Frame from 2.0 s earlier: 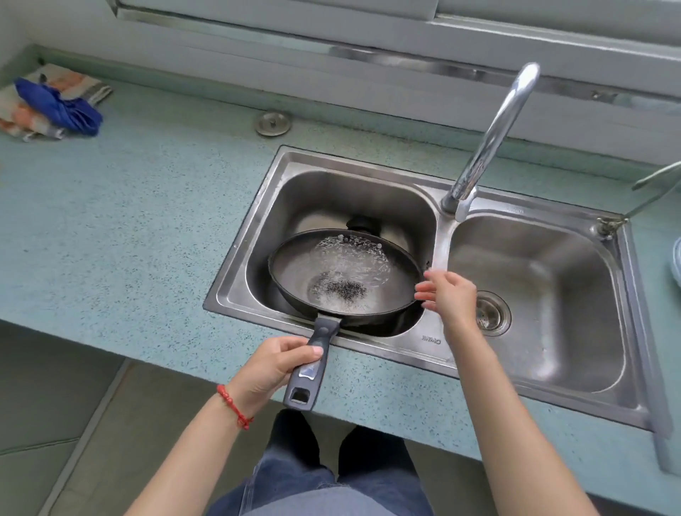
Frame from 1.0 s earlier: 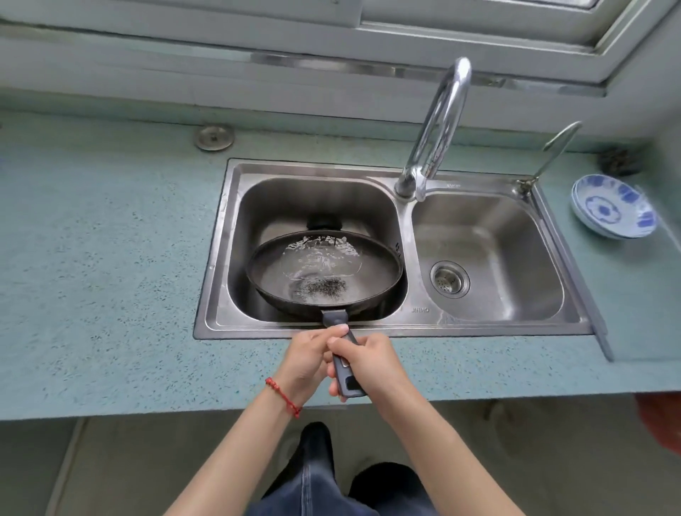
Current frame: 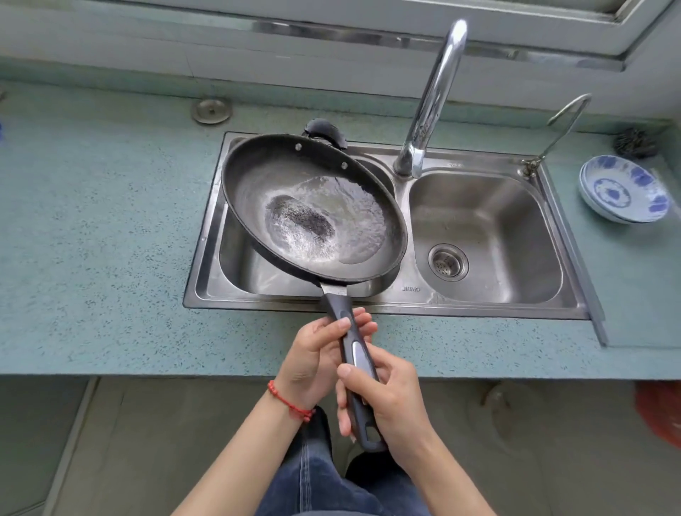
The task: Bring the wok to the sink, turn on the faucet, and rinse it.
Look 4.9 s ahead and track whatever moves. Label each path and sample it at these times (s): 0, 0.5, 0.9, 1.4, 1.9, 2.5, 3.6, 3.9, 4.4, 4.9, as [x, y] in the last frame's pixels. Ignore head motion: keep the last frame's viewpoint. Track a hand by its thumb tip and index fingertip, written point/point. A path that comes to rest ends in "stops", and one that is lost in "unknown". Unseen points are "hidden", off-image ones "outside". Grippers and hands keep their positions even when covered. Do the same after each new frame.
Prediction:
black wok with long handle: [315, 210] [295, 179] [292, 169] [273, 135] [299, 137] [309, 144] [317, 178] [321, 145] [293, 173] [238, 156]
left hand: [357, 319]/[365, 313] [365, 315]/[367, 310] [352, 309]/[352, 301] [353, 292]/[351, 287] [346, 290]/[339, 290] [359, 300]/[349, 292] [354, 308]/[346, 300] [355, 303]/[354, 302] [362, 317]/[364, 319] [344, 304]/[353, 293]
right hand: [335, 368]/[342, 371] [358, 360]/[360, 360] [340, 356]/[339, 353] [335, 351]/[334, 337] [340, 339]/[336, 358] [343, 353]/[346, 365] [337, 366]/[338, 379] [347, 361]/[337, 357] [343, 377]/[349, 347] [346, 341]/[341, 359]

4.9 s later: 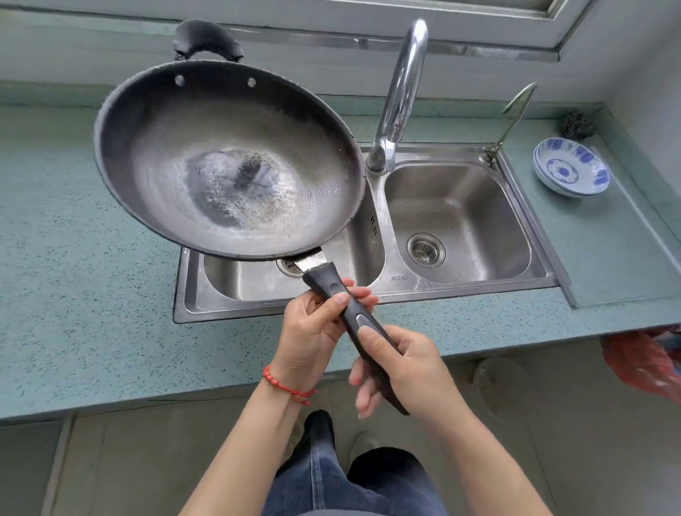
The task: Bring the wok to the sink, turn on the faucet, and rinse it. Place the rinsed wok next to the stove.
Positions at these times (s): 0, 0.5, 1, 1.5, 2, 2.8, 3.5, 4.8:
black wok with long handle: [230, 161] [201, 185] [205, 205] [118, 378] hidden hidden hidden hidden
left hand: [348, 294]/[355, 284] [310, 299]/[322, 296] [329, 308]/[337, 312] [315, 391]/[330, 398] outside unknown
right hand: [356, 328]/[353, 347] [315, 341]/[323, 360] [340, 351]/[355, 372] [351, 436]/[374, 457] outside unknown

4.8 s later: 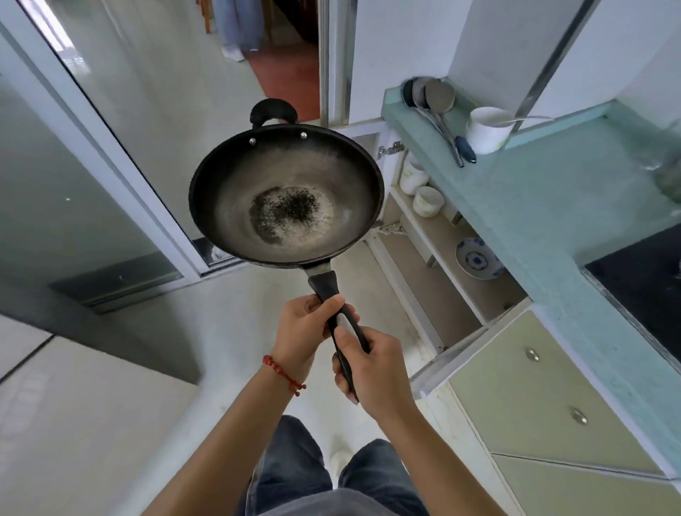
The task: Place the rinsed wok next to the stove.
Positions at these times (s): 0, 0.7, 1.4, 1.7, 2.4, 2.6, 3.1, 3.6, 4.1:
black wok with long handle: [286, 196] [395, 126] [562, 156] [591, 155] [617, 153] [616, 152] [610, 140] [616, 131] [613, 132]
left hand: [341, 296]/[352, 309] [376, 231]/[373, 240] [515, 249]/[513, 257] [539, 237]/[537, 244] [560, 220]/[558, 225] [559, 220]/[559, 223] [569, 210]/[564, 221] [592, 208]/[595, 209] [600, 202]/[577, 217]
right hand: [337, 323]/[331, 351] [355, 235]/[336, 251] [494, 254]/[477, 259] [520, 238]/[503, 241] [545, 217]/[535, 216] [546, 215]/[536, 216] [556, 211]/[548, 210] [585, 206]/[568, 215] [587, 206]/[568, 221]

